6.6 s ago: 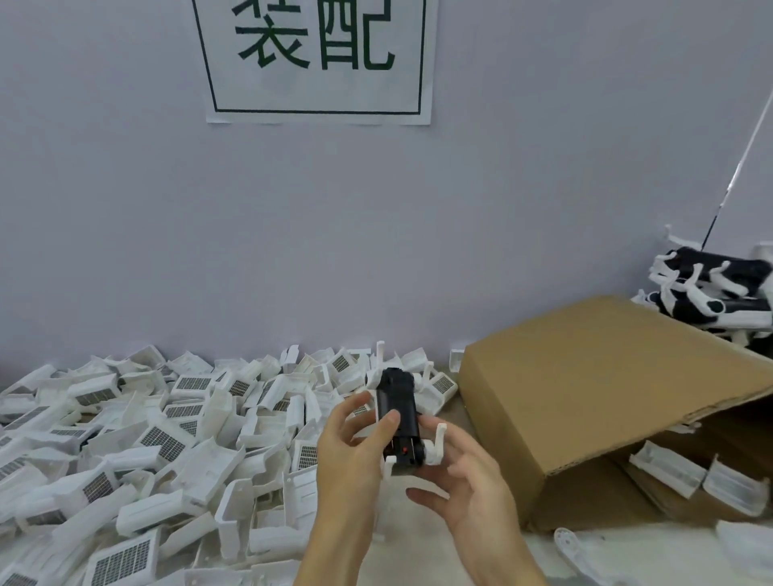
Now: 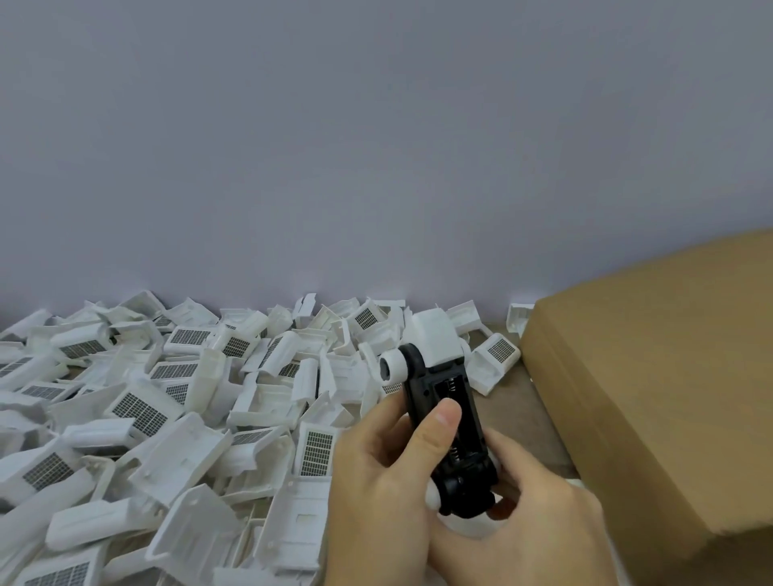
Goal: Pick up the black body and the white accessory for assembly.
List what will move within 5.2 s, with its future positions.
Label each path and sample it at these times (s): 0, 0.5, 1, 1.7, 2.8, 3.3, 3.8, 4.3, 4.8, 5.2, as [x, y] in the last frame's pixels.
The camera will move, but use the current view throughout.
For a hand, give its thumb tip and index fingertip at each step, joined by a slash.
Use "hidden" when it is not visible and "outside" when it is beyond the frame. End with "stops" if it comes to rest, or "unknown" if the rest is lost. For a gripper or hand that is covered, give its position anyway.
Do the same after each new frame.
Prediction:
black and white robot dog toy: [444, 417] [489, 429] [528, 440] [416, 392] [440, 416] [433, 420] [443, 419] [475, 382] [360, 397] [366, 397]
white cover with grid panel: hidden hidden [362, 525] [362, 525] [362, 525] [362, 525] [362, 525] [362, 525] [362, 525] [424, 528]

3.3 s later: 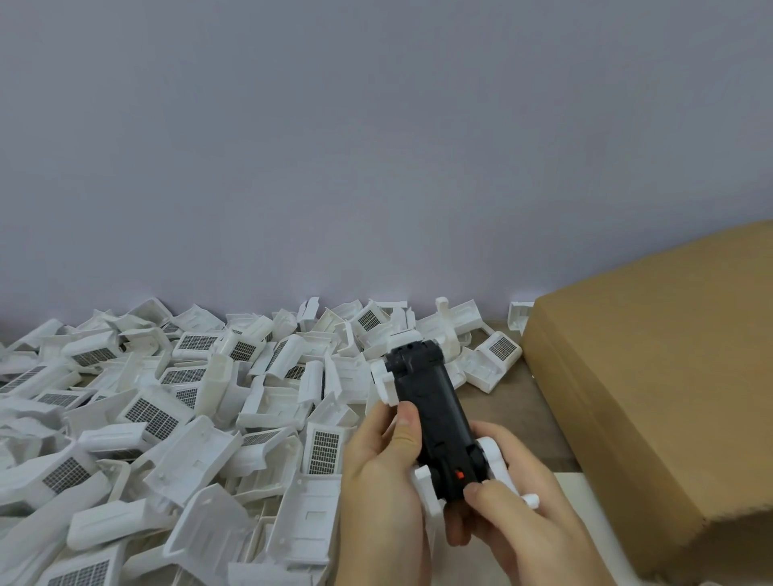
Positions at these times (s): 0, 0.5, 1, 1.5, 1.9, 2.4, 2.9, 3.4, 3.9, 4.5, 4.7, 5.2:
black and white robot dog toy: [436, 417] [446, 416] [476, 379] [365, 396] [371, 396] [416, 410] [445, 414] [446, 407] [445, 410] [453, 424] [480, 437] [483, 447]
white cover with grid panel: [369, 519] [369, 519] [369, 519] [369, 519] [430, 521] [497, 396] [466, 424] [471, 421] [452, 426] [453, 432] [482, 452] [488, 466]
left hand: [419, 407]/[445, 405] [430, 406]/[453, 391] [456, 398]/[458, 380] [390, 398]/[387, 377] [415, 402]/[382, 371] [449, 420]/[424, 389] [453, 429]/[457, 379] [480, 409]/[460, 379] [478, 406]/[456, 380] [461, 394]/[484, 405] [478, 398]/[506, 411] [473, 396]/[509, 434]
right hand: [462, 496]/[425, 443] [412, 584]/[392, 552] [469, 441]/[492, 389] [478, 473]/[462, 415] [419, 500]/[431, 505] [491, 430]/[506, 428] [449, 447]/[462, 413] [451, 445]/[467, 415] [444, 463]/[448, 413] [473, 420]/[431, 435] [504, 410]/[444, 414] [506, 409]/[445, 435]

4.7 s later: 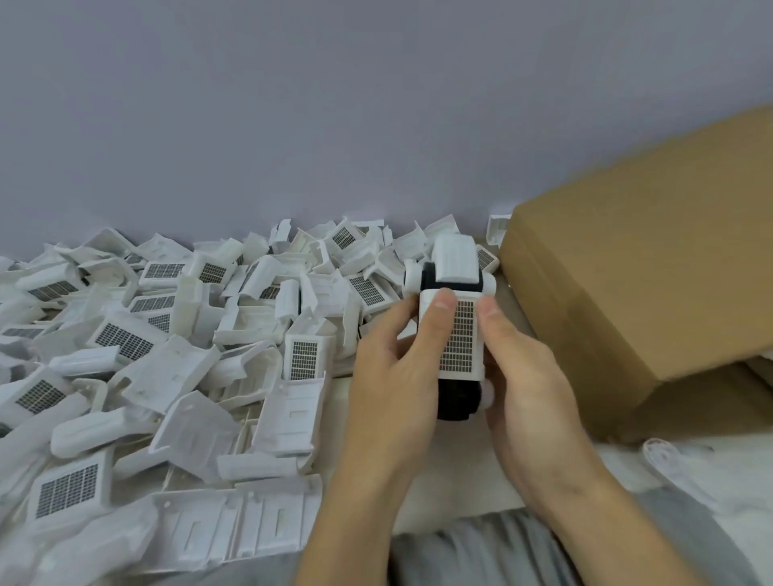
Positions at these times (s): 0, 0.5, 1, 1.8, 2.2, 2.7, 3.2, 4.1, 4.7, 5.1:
black and white robot dog toy: [454, 329] [456, 335] [461, 333] [437, 311] [438, 304] [445, 288] [451, 326] [416, 346] [446, 310] [380, 348]
white cover with grid panel: [454, 335] [459, 345] [462, 344] [436, 314] [441, 304] [450, 279] [461, 298] [456, 297] [453, 297] [569, 227]
left hand: [452, 290]/[480, 303] [447, 287]/[482, 323] [450, 294]/[475, 343] [424, 296]/[455, 297] [451, 313]/[470, 289] [412, 276]/[461, 272] [373, 297]/[390, 267] [356, 282]/[372, 294] [359, 304]/[369, 257] [332, 289]/[337, 282]
right hand: [477, 301]/[420, 312] [479, 299]/[421, 332] [485, 304]/[431, 340] [454, 320]/[422, 312] [474, 307]/[434, 304] [415, 332]/[449, 274] [509, 301]/[445, 329] [456, 344]/[400, 369] [541, 329]/[482, 274] [450, 349]/[410, 370]

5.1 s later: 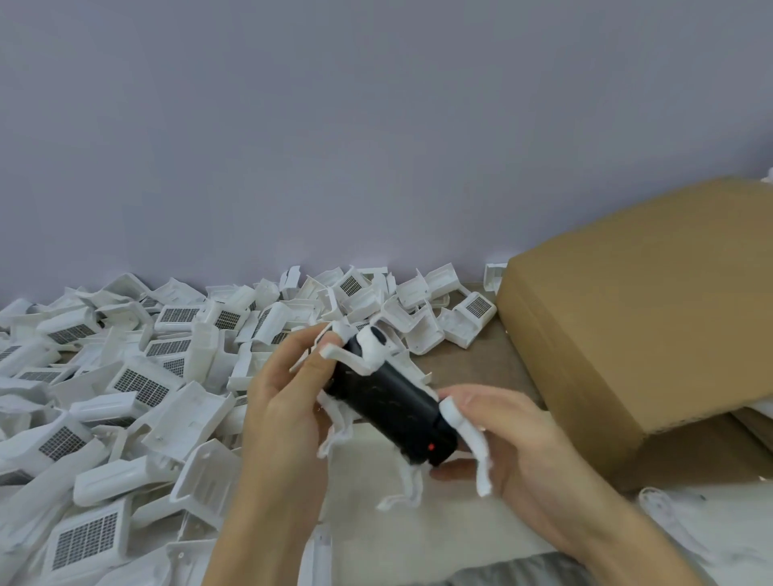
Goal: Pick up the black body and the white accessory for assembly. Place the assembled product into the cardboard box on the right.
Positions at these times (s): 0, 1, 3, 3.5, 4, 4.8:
black and white robot dog toy: [389, 399] outside hidden hidden hidden hidden
white cover with grid panel: [548, 297] outside hidden hidden hidden hidden
black and white robot dog toy: hidden hidden outside outside outside [343, 300]
left hand: [347, 345]/[350, 336] [306, 332]/[339, 322] outside outside outside [303, 264]/[335, 278]
right hand: [453, 400]/[416, 418] [623, 187]/[661, 174] unknown

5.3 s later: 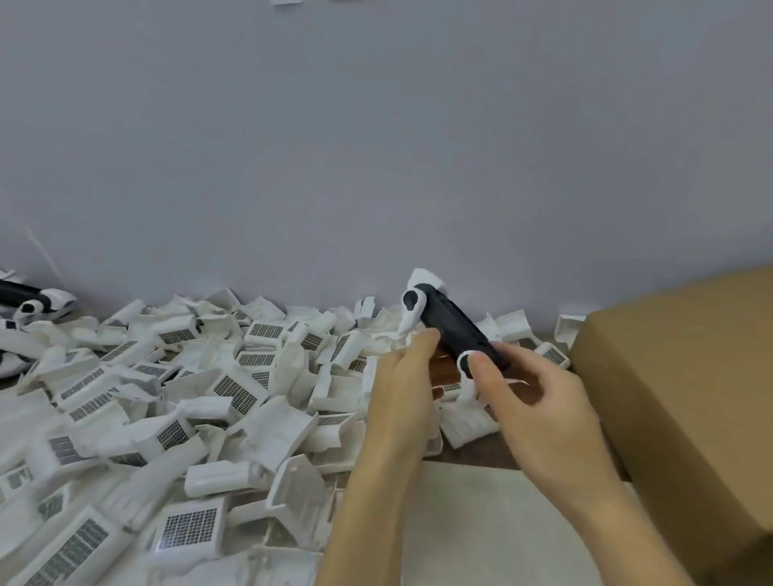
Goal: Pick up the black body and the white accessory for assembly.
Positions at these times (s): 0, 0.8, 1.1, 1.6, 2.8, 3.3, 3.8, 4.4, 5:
black and white robot dog toy: [453, 329] [513, 370] [524, 378] [512, 369] [558, 388] [459, 352] [461, 358] [478, 369] [480, 371]
left hand: [440, 326]/[472, 347] [520, 353]/[533, 367] [534, 364]/[539, 373] [523, 366]/[530, 356] [529, 409]/[559, 401] [433, 333]/[467, 340] [457, 330]/[472, 335] [458, 342]/[490, 344] [457, 346]/[490, 346]
right hand: [470, 352]/[464, 353] [467, 430]/[506, 393] [480, 424]/[509, 419] [472, 421]/[490, 382] [527, 371]/[553, 367] [561, 380]/[534, 364] [505, 419]/[482, 391] [477, 403]/[478, 368] [488, 427]/[465, 368]

